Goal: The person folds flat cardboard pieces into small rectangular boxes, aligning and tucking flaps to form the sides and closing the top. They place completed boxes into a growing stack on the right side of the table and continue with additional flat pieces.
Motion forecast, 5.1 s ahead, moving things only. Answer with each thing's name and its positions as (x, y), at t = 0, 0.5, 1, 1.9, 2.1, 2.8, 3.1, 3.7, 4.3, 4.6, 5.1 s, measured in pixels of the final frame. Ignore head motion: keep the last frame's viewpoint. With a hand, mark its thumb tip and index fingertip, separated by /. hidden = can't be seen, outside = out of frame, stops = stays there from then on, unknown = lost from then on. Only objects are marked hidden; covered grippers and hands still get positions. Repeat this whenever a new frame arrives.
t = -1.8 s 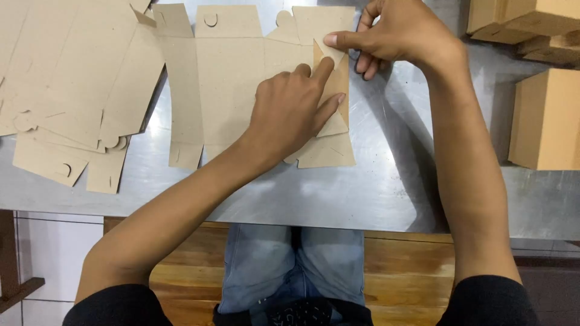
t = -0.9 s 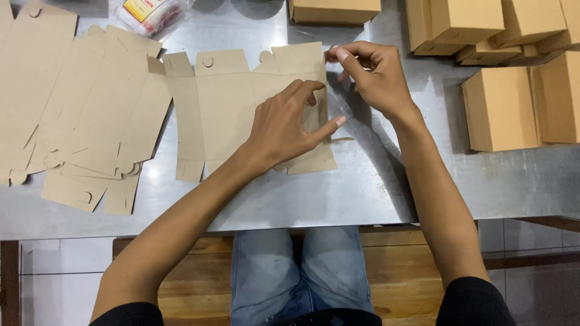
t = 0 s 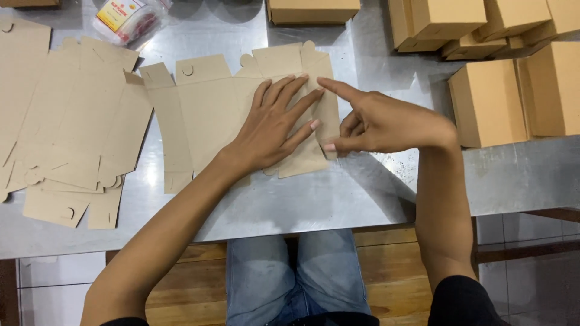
die-cut cardboard box blank: (243, 116) (241, 115) (260, 112) (258, 126) (251, 126) stops
left hand: (316, 123)/(322, 91) (311, 123)/(316, 87) (271, 141)/(251, 60) (273, 144)/(267, 80) (241, 93)/(234, 43) (289, 137)/(280, 70) (284, 138)/(280, 71) (273, 148)/(269, 69) (272, 149)/(269, 70) (269, 152)/(269, 70) (270, 157)/(271, 70)
right hand: (328, 153)/(317, 78) (321, 115)/(313, 96) (341, 109)/(331, 74) (284, 117)/(274, 123) (273, 125)/(266, 129) (297, 148)/(304, 47) (291, 149)/(300, 49) (278, 94)/(301, 35) (281, 98)/(303, 38) (287, 139)/(302, 43) (293, 152)/(298, 52)

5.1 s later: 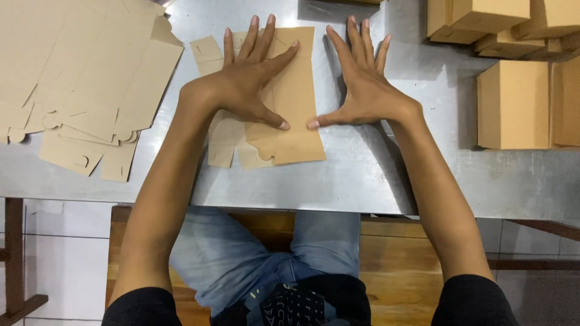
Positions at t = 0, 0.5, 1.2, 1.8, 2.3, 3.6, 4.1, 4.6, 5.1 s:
die-cut cardboard box blank: (269, 98) (268, 96) (269, 98) (277, 96) (294, 92) (295, 89) (297, 89) (297, 88) (301, 83)
left hand: (286, 133)/(298, 43) (288, 117)/(288, 25) (241, 66)/(246, 52) (287, 53)/outside (333, 92)/(315, 12) (220, 49)/(197, 31) (235, 83)/(192, 79) (213, 73)/(199, 53) outside/(234, 1)
right hand: (310, 130)/(329, 27) (303, 79)/(329, 28) (313, 60)/(329, 33) (314, 64)/(318, 38) (365, 21)/(357, 27) (344, 61)/(336, 58) (298, 92)/(300, 45) (297, 91)/(300, 46) (298, 91)/(291, 68)

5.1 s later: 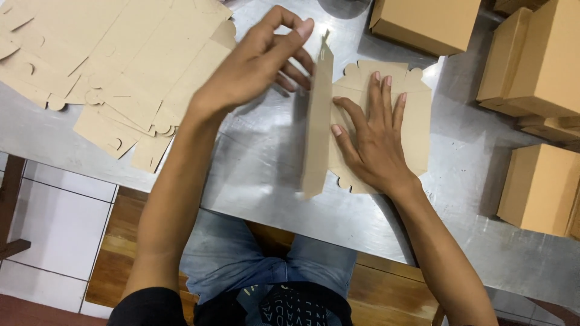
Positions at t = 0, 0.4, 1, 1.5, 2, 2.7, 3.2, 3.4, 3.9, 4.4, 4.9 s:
die-cut cardboard box blank: (344, 125) (376, 125) (382, 130) (375, 128) (375, 129) (374, 130) (377, 133) (378, 135) (375, 134) (370, 134) (354, 146)
left hand: (310, 27)/(305, 38) (356, 94)/(361, 87) (353, 125)/(360, 105) (344, 103)/(345, 59) (340, 112)/(346, 40) (332, 150)/(354, 59) (336, 169)/(370, 69) (342, 140)/(374, 53) (340, 100)/(352, 34) (332, 76)/(340, 41) (340, 238)/(357, 165)
right hand: (336, 126)/(334, 102) (356, 125)/(360, 88) (446, 83)/(434, 75) (356, 115)/(373, 69) (355, 116)/(372, 72) (355, 117)/(371, 72) (354, 117)/(370, 73) (356, 117)/(371, 75) (357, 118)/(371, 74) (360, 111)/(375, 75) (394, 125)/(414, 97)

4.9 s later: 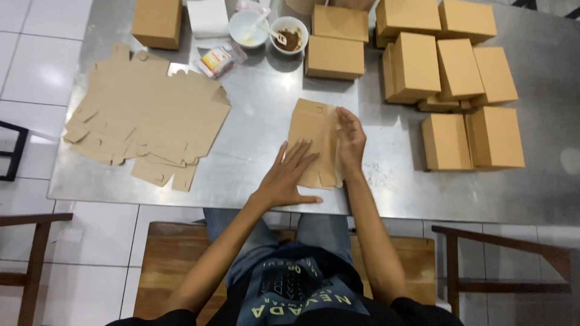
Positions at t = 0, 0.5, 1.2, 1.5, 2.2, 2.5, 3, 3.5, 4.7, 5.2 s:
die-cut cardboard box blank: (315, 145) (317, 147) (286, 142) (290, 140) (290, 132) stops
left hand: (322, 205)/(320, 155) (307, 171)/(304, 171) (277, 183)/(264, 171) (302, 199)/(305, 180) (304, 154)/(309, 152) (307, 156)/(311, 155) (311, 159)/(314, 158) (315, 164)/(316, 163) (315, 167)/(317, 166) (323, 168)/(324, 163)
right hand: (337, 127)/(342, 107) (367, 166)/(363, 159) (335, 186)/(329, 175) (335, 189)/(328, 175) (329, 173)/(343, 152) (331, 165)/(338, 161) (337, 174)/(328, 162) (328, 163)/(330, 164) (329, 165)/(342, 151) (326, 168)/(335, 158)

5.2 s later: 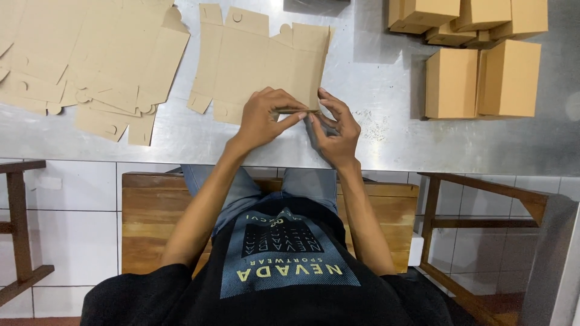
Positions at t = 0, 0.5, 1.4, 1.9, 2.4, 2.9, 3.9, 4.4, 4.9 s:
die-cut cardboard box blank: (265, 67) (264, 70) (283, 92) (269, 95) (271, 85) (265, 92) (274, 105) stops
left hand: (305, 115)/(307, 109) (305, 119)/(304, 115) (316, 148)/(317, 142) (324, 70)/(324, 96) (325, 110)/(321, 113) (318, 124)/(314, 114) (314, 128)/(312, 125) (312, 124)/(314, 120) (321, 124)/(324, 114)
right hand: (308, 115)/(319, 103) (340, 105)/(341, 92) (356, 90)/(361, 80) (334, 109)/(332, 106) (351, 112)/(343, 95) (335, 119)/(337, 103) (327, 125)/(333, 100) (330, 129)/(338, 101) (325, 126)/(338, 100)

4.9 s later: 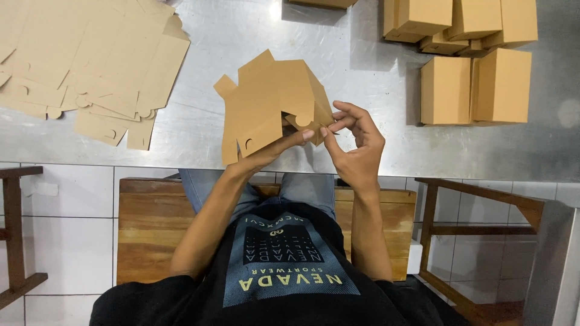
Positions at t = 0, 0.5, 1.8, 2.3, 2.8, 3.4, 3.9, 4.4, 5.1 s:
die-cut cardboard box blank: (274, 103) (269, 103) (281, 96) (287, 77) (278, 106) (286, 104) (288, 100) (288, 104) (285, 100)
left hand: (318, 125)/(321, 117) (312, 128)/(306, 116) (318, 170)/(319, 123) (309, 125)/(311, 121) (300, 115)/(288, 120) (293, 123)/(297, 129) (301, 128)/(300, 134) (304, 128)/(302, 133) (303, 132)/(304, 130)
right hand: (322, 129)/(335, 103) (329, 127)/(333, 109) (332, 118)/(328, 114) (362, 122)/(332, 106) (299, 146)/(300, 131) (312, 136)/(316, 137) (318, 129)/(321, 135) (320, 127)/(322, 130) (323, 125)/(326, 123)

